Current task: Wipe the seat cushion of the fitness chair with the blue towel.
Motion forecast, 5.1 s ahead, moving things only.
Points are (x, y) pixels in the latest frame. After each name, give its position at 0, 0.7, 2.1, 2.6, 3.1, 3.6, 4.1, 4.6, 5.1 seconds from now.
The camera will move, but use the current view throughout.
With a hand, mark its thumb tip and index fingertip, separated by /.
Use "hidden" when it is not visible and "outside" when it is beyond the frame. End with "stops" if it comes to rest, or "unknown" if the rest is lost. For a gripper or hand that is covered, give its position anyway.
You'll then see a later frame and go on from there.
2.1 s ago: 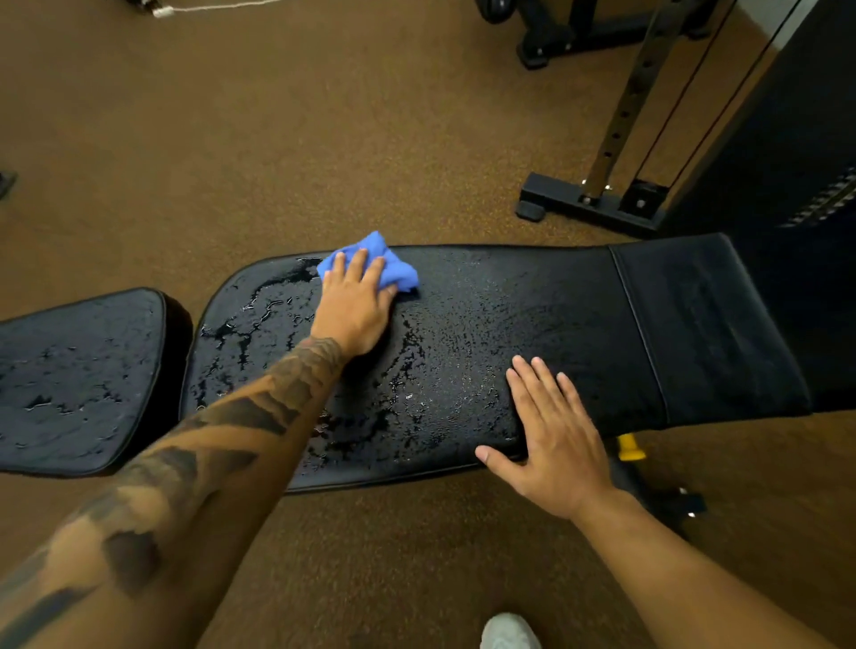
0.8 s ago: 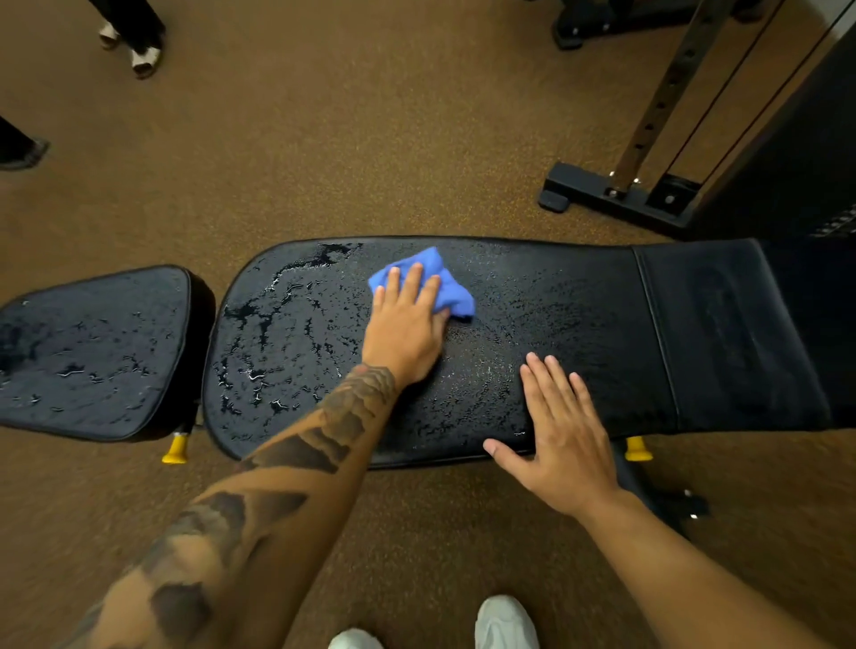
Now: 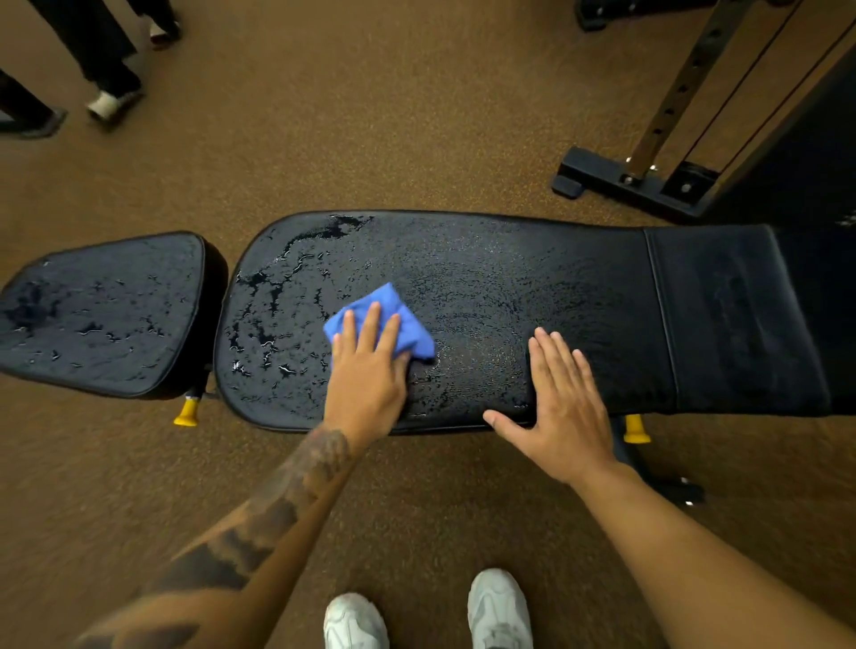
blue towel: (380, 325) (360, 344) (373, 294) (437, 330) (418, 333) (420, 331) (414, 319) (314, 344) (335, 301)
left hand: (406, 349)/(395, 317) (389, 366)/(376, 338) (398, 315)/(385, 286) (446, 368)/(448, 326) (335, 397)/(314, 331) (258, 370)/(204, 319) (266, 399)/(215, 322) (265, 399)/(218, 322) (257, 400)/(222, 321)
right hand: (489, 410)/(536, 339) (498, 408)/(534, 341) (498, 409)/(533, 342) (497, 410)/(524, 341) (399, 381)/(406, 318) (408, 372)/(409, 319) (396, 358)/(401, 308) (298, 393)/(295, 345) (307, 331)/(322, 288)

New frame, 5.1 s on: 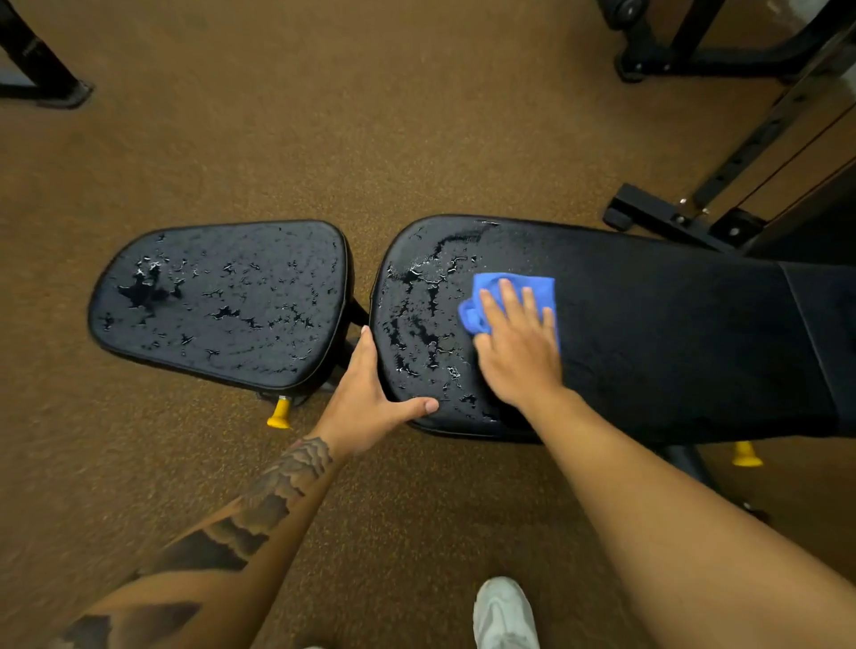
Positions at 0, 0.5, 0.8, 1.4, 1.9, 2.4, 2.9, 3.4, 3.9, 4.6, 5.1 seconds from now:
blue towel: (510, 305) (597, 323) (498, 365) (494, 307) (578, 271) (535, 323) (480, 228) (535, 306) (461, 291) (427, 255) (457, 220)
left hand: (439, 401)/(392, 316) (442, 399)/(386, 316) (441, 400)/(384, 316) (445, 400)/(394, 310) (441, 400)/(402, 317) (441, 399)/(386, 315) (439, 399)/(384, 316) (440, 398)/(373, 314) stops
right hand: (484, 333)/(486, 291) (579, 351)/(577, 317) (498, 416)/(476, 369) (485, 346)/(475, 304) (556, 293)/(559, 260) (533, 362)/(520, 327) (467, 249)/(462, 220) (538, 342)/(518, 307) (462, 327)/(444, 289) (426, 285)/(408, 257) (440, 239)/(436, 214)

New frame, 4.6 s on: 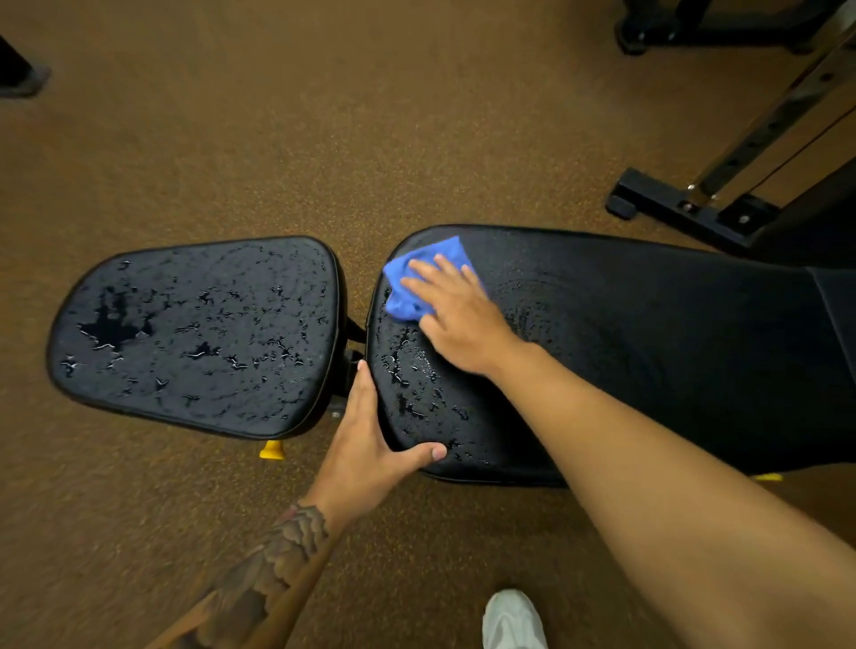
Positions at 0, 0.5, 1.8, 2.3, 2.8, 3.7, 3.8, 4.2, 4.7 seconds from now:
blue towel: (428, 277) (460, 233) (513, 300) (531, 384) (455, 398) (506, 374) (491, 341) (507, 441) (529, 460)
left hand: (447, 446)/(367, 352) (447, 447)/(367, 352) (445, 453)/(374, 349) (447, 457)/(381, 348) (450, 462)/(376, 351) (441, 468)/(381, 353) (440, 467)/(381, 354) (411, 440)/(372, 354) (396, 426)/(370, 354)
right hand: (428, 312)/(407, 278) (441, 255)/(436, 226) (494, 326)/(489, 286) (535, 428)/(506, 381) (459, 451)/(432, 405) (516, 418)/(484, 386) (486, 380)/(464, 348) (517, 494)/(484, 452) (534, 513)/(507, 464)

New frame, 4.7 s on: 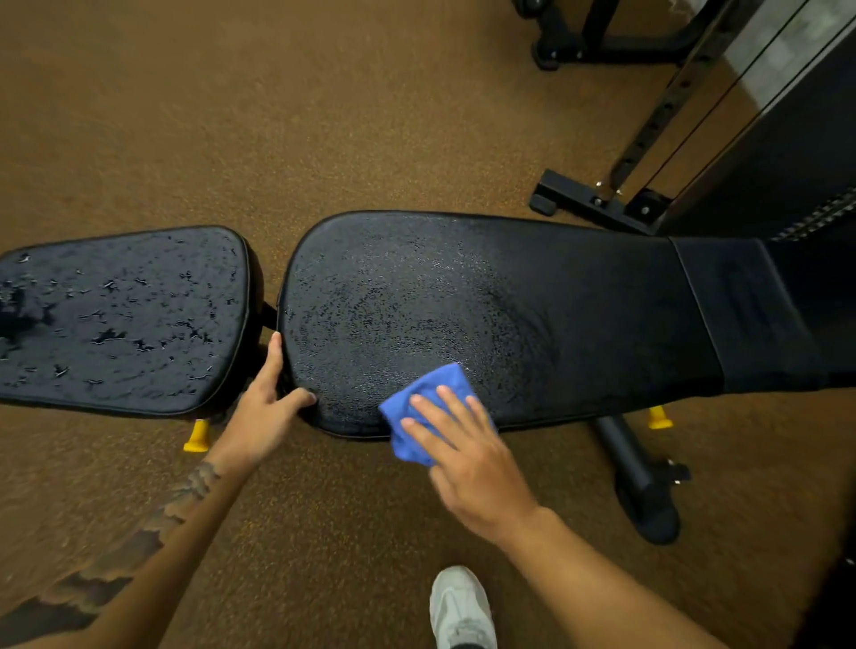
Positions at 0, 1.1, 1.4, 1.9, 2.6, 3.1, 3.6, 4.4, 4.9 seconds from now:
blue towel: (429, 412) (433, 233) (397, 312) (395, 218) (349, 217) (412, 285) (374, 363) (319, 342) (324, 370)
left hand: (309, 396)/(281, 330) (314, 393)/(281, 330) (316, 394)/(280, 328) (314, 394)/(279, 331) (315, 394)/(280, 325) (316, 397)/(280, 332) (318, 398)/(281, 332) (323, 413)/(300, 331) (359, 412)/(345, 365)
right hand: (435, 459)/(410, 418) (422, 252)/(412, 228) (420, 343)/(385, 328) (388, 235)/(373, 217) (339, 232)/(328, 217) (416, 313)/(394, 292) (391, 402)/(357, 376) (335, 389)/(326, 308) (390, 400)/(407, 334)

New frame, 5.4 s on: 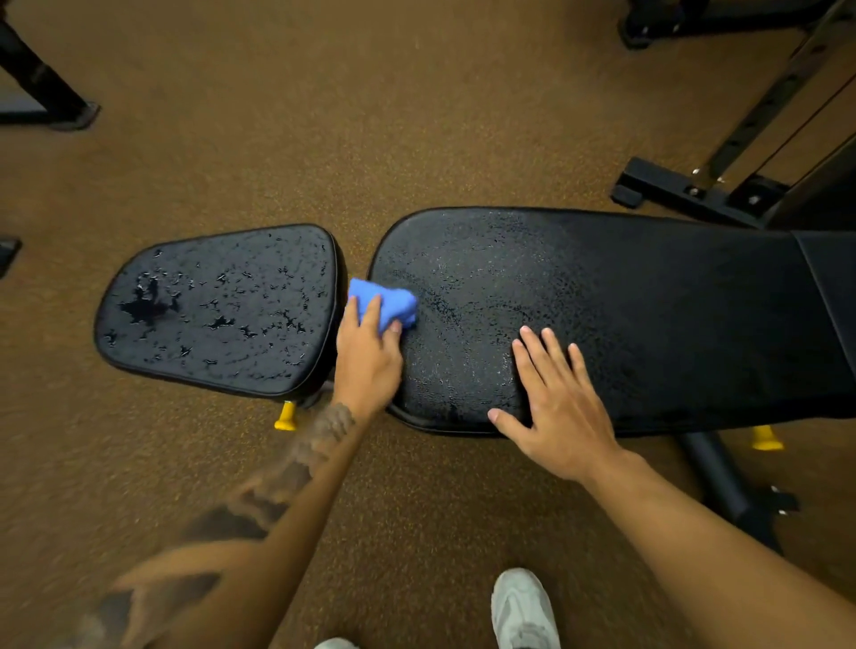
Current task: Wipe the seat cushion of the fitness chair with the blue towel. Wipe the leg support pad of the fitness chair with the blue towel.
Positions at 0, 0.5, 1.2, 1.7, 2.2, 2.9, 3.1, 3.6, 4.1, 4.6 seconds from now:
blue towel: (383, 305) (459, 287) (410, 351) (440, 341) (405, 317) (255, 325) (246, 324) (260, 329) (244, 327) (232, 314)
left hand: (391, 324)/(372, 300) (479, 320)/(478, 288) (439, 384)/(437, 351) (425, 392)/(434, 332) (381, 349)/(410, 307) (231, 374)/(252, 330) (233, 374)/(242, 320) (135, 327)/(109, 273) (118, 366)/(91, 289) (121, 367)/(98, 282)
right hand: (491, 409)/(518, 340) (492, 413)/(518, 346) (491, 411)/(517, 343) (454, 402)/(468, 327) (436, 356)/(425, 324) (274, 365)/(274, 335) (260, 365)/(266, 328) (282, 373)/(265, 331) (238, 372)/(260, 330) (197, 348)/(227, 307)

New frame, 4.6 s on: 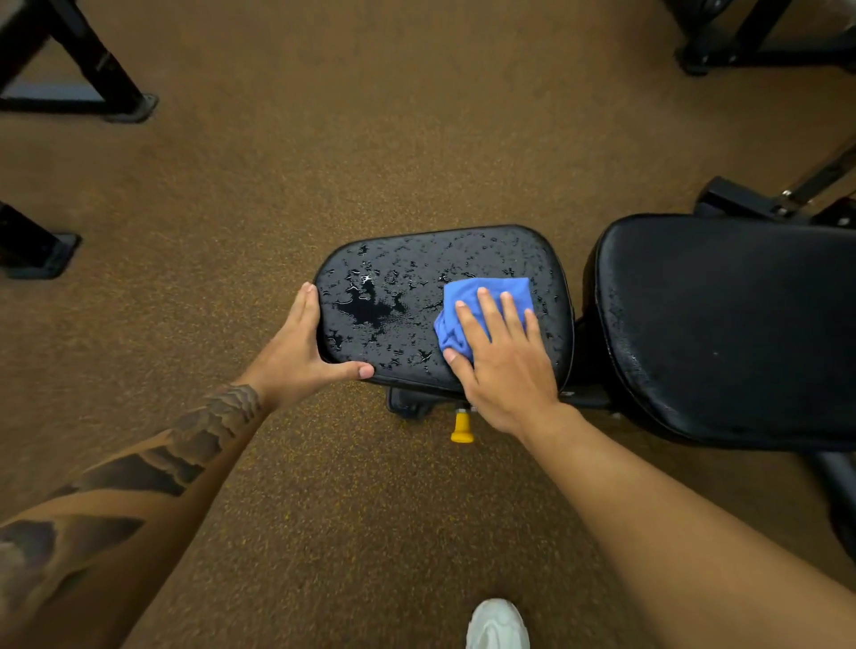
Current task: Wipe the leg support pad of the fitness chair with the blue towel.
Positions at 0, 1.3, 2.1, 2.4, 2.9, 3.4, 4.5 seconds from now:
blue towel: (483, 316) (509, 282) (486, 300) (529, 281) (480, 324) (457, 239) (535, 300)
right hand: (451, 351)/(464, 308) (479, 307)/(490, 276) (474, 334)/(469, 295) (520, 314)/(518, 281) (474, 363)/(462, 323) (435, 261)/(439, 230) (526, 333)/(523, 298)

